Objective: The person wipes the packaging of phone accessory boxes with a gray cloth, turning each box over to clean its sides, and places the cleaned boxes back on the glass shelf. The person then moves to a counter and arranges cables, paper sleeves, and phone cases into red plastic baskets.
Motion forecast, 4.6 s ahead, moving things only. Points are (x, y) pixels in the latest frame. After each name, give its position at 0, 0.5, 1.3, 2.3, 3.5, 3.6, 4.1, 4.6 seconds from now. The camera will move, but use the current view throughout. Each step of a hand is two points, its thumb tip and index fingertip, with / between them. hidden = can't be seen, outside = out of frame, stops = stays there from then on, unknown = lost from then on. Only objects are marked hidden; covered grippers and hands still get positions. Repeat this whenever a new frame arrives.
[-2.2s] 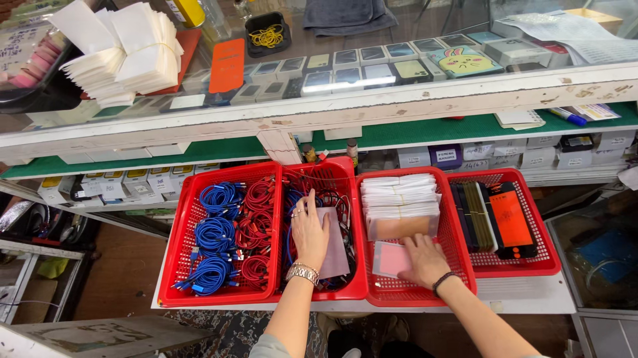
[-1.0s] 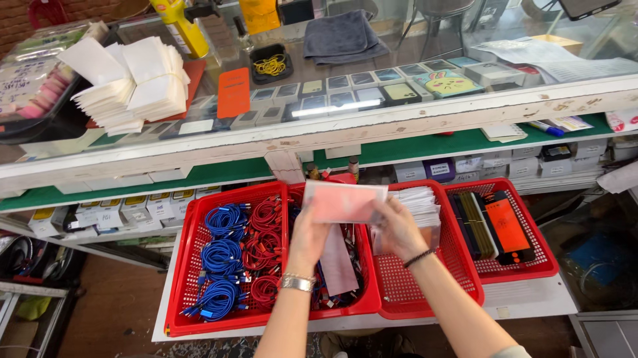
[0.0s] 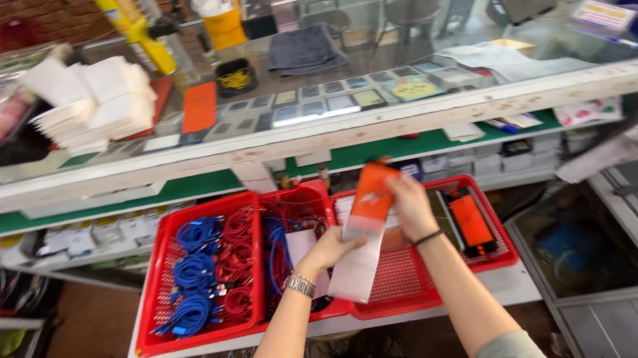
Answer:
orange screen protector: (372, 202) (467, 223) (471, 223) hidden hidden hidden hidden hidden
translucent white sleeve: (357, 260) (309, 246) (316, 265) (308, 260) stops
stack of orange screen protectors: (471, 221) (471, 221) (471, 221) (466, 225) (490, 222) (492, 223) (443, 195) (377, 195)
left hand: (367, 241)/(368, 242) (303, 232)/(294, 226) (308, 241)/(290, 232) (485, 239)/(465, 246) (470, 234)/(471, 236) (466, 230)/(474, 230) (401, 195)/(410, 194) (372, 202)/(364, 182)
right hand: (387, 174)/(385, 170) (457, 182)/(472, 164) (332, 235)/(329, 224) (445, 214)/(450, 195) (490, 215)/(492, 200) (496, 218)/(496, 203) (453, 198)/(452, 177) (375, 200)/(375, 167)

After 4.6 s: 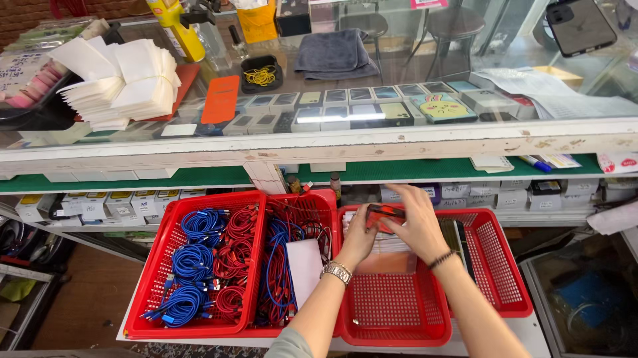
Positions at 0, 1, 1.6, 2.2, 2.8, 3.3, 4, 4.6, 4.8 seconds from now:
stack of orange screen protectors: (387, 217) (338, 208) (254, 194) (239, 192) (189, 160) (304, 232) (435, 259) (472, 255) (472, 255)
yellow rubber band: hidden hidden hidden hidden (293, 149) (364, 201) hidden hidden hidden
left hand: (381, 220)/(377, 197) (353, 193)/(341, 186) (281, 185)/(292, 180) (280, 207)/(290, 194) (247, 184)/(275, 161) (326, 235)/(351, 214) (437, 263)/(440, 247) (391, 236)/(383, 223) (361, 226)/(358, 215)
right hand: (385, 219)/(390, 185) (368, 224)/(373, 191) (285, 230)/(293, 192) (287, 84)/(288, 83) (295, 140)/(295, 146) (408, 183)/(386, 189) (449, 263)/(440, 248) (447, 231)/(446, 231) (449, 212)/(463, 201)

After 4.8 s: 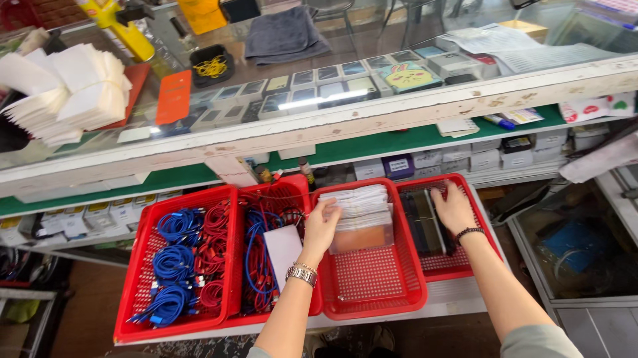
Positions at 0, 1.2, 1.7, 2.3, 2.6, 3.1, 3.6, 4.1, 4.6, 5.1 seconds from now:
stack of orange screen protectors: (442, 221) (425, 223) stops
bundle of sleeved yellow screen protectors: (360, 233) (363, 204) (344, 213) (342, 216) (366, 219) (360, 261) (355, 269) stops
yellow rubber band: hidden hidden hidden hidden (328, 200) (330, 213) (328, 207) (308, 119) (300, 101) (300, 101)
left hand: (341, 206)/(337, 196) (340, 196)/(340, 187) (352, 218)/(356, 202) (336, 207)/(346, 201) (332, 200)/(318, 185) (328, 204)/(333, 199) (325, 196)/(331, 196) (308, 180)/(318, 180) (333, 197)/(340, 197) (342, 208)/(335, 195)
right hand: (424, 181)/(438, 168) (366, 194)/(364, 191) (349, 212)/(357, 211) (369, 194)/(358, 201) (367, 223)/(364, 205) (361, 246)/(374, 224) (336, 192)/(323, 194) (302, 110)/(306, 108) (347, 235)/(371, 221) (368, 224)/(369, 218)

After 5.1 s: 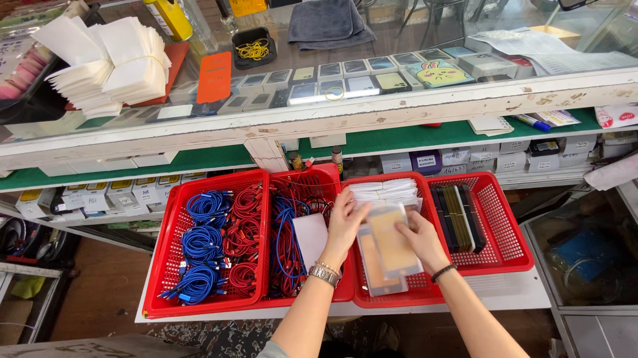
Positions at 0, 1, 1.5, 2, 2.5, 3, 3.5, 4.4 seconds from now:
yellow screen protector: (393, 241) (414, 234) (414, 255) (414, 255) (414, 255) hidden hidden hidden
translucent white sleeve: (393, 241) (320, 237) (327, 253) (312, 236) (312, 236) hidden hidden hidden
yellow screen protector: hidden hidden (377, 255) (359, 217) (370, 183) (401, 254) (417, 274) (417, 274)
translucent white sleeve: hidden hidden (380, 255) (366, 215) (371, 224) (321, 245) (308, 239) (308, 239)
yellow screen protector: hidden hidden hidden hidden hidden hidden (399, 242) (380, 203)
translucent white sleeve: hidden hidden hidden hidden hidden hidden (398, 242) (367, 240)
left hand: (367, 201)/(359, 188) (317, 213)/(302, 205) (329, 219)/(304, 187) (369, 191)/(375, 191) (377, 209)/(379, 212) (320, 233)/(299, 195) (354, 205)/(330, 181) (377, 223)/(382, 221)
right hand: (392, 218)/(391, 213) (412, 207)/(420, 197) (369, 250)/(397, 230) (379, 211)/(376, 205) (402, 149)/(400, 148) (395, 225)/(403, 209) (390, 229)/(400, 222) (408, 159)/(403, 160)

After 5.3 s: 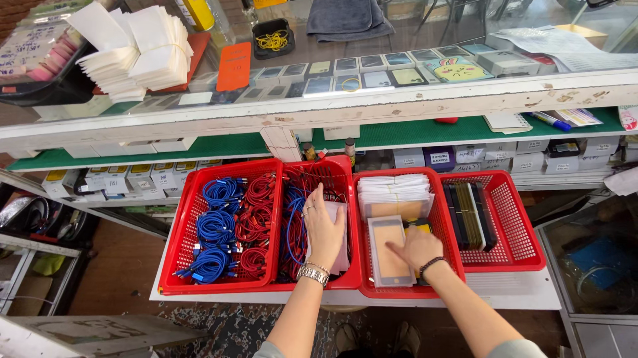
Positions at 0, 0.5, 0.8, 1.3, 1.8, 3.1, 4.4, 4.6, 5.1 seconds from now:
translucent white sleeve: (335, 239) (322, 232) (322, 232) (322, 232) hidden hidden hidden hidden hidden
yellow screen protector: (390, 250) (398, 224) (393, 220) (398, 215) (425, 248) (420, 252) hidden hidden hidden
translucent white sleeve: (390, 250) (398, 224) (392, 219) (389, 226) (324, 236) (324, 230) hidden hidden hidden
yellow screen protector: hidden hidden hidden hidden hidden (390, 228) (425, 261) stops
translucent white sleeve: hidden hidden hidden hidden hidden (391, 229) (320, 235) stops
yellow screen protector: hidden hidden hidden hidden hidden hidden (398, 242) (400, 226) (386, 219)
translucent white sleeve: hidden hidden hidden hidden hidden hidden (399, 245) (402, 230) (391, 225)
left hand: (342, 209)/(321, 184) (374, 204)/(354, 186) (400, 207)/(402, 205) (403, 215)/(403, 214) (320, 223)/(295, 184) (395, 211)/(393, 213) (353, 208)/(339, 187) (375, 203)/(348, 180) (397, 215)/(396, 213)
right hand: (383, 239)/(410, 230) (401, 223)/(405, 219) (424, 180)/(421, 172) (410, 181)/(407, 182) (411, 205)/(413, 183) (408, 192)/(403, 191) (398, 242)/(410, 233) (404, 229)/(409, 223) (408, 187)/(404, 186)

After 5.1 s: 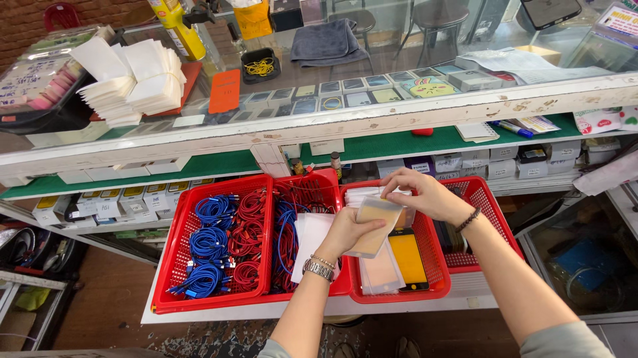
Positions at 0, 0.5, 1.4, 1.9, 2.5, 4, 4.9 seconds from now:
yellow screen protector: (373, 227) (377, 228) (407, 257) (407, 257) (407, 257) hidden hidden
translucent white sleeve: (373, 227) (375, 232) (314, 244) (314, 244) (314, 244) hidden hidden
yellow screen protector: hidden hidden (374, 259) (375, 226) (394, 177) (406, 255) (406, 255)
translucent white sleeve: hidden hidden (374, 260) (375, 226) (371, 226) (314, 245) (314, 245)
yellow screen protector in translucent sleeve: hidden hidden hidden hidden hidden (371, 259) (379, 234)
left hand: (384, 224)/(383, 222) (388, 226)/(385, 225) (342, 225)/(317, 193) (374, 215)/(379, 216) (374, 216)/(374, 218) (344, 227)/(329, 203) (389, 220)/(389, 220)
right hand: (391, 196)/(388, 195) (391, 199)/(390, 198) (366, 266)/(390, 242) (392, 210)/(392, 204) (412, 158)/(410, 157) (366, 248)/(378, 248) (394, 209)/(393, 204)

